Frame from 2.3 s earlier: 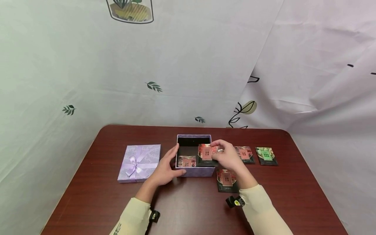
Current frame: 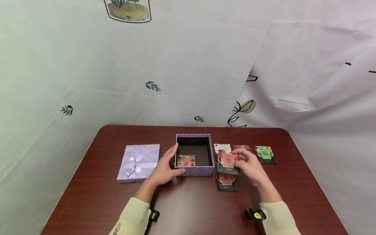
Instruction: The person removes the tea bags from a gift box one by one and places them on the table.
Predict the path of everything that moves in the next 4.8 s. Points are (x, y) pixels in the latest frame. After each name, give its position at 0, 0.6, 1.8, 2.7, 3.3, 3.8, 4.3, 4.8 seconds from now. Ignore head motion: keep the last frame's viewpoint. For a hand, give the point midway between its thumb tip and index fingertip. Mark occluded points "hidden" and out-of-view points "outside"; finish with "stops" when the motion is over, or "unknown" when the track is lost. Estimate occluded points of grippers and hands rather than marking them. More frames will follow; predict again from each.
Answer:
red and black tea bag: (228, 161) (234, 164) (245, 170) (252, 175) stops
right hand: (231, 160) (235, 162) (247, 167) (253, 173) (253, 175) stops

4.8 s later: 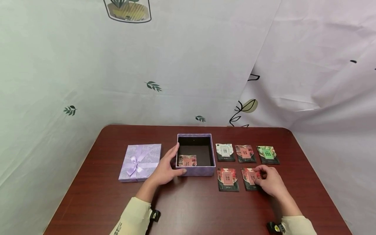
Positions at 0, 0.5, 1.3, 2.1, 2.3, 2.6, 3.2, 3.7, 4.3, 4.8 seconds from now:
right hand: (254, 178) (252, 173) (242, 166) (229, 159) (227, 158) (221, 157) (211, 157) (203, 159) (194, 160) (190, 159)

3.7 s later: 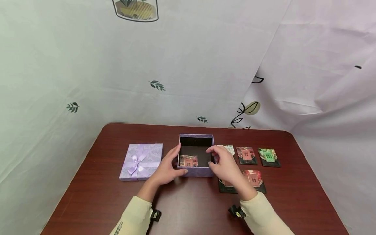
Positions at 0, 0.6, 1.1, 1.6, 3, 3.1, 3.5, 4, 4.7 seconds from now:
right hand: (205, 159) (196, 160) (192, 160) (191, 160) (190, 160) (189, 160) (189, 159) (187, 159) (189, 153)

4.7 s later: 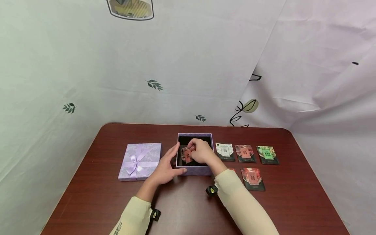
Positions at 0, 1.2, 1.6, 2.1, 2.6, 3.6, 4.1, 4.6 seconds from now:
red and black tea bag: (188, 156) (193, 153) (195, 152) (198, 151) (202, 151) (210, 153) (213, 154) (218, 155)
right hand: (188, 153) (192, 149) (194, 148) (197, 148) (201, 147) (211, 149) (215, 151) (220, 151)

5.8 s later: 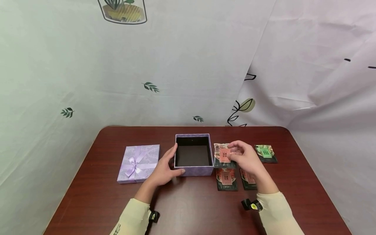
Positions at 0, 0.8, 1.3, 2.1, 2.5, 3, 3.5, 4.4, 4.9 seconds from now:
red and black tea bag: (224, 156) (231, 159) (235, 163) (246, 166) (249, 169) (255, 172) (260, 173) (270, 176) (272, 177)
right hand: (227, 153) (234, 156) (237, 159) (248, 162) (252, 164) (258, 167) (263, 169) (274, 173) (277, 174)

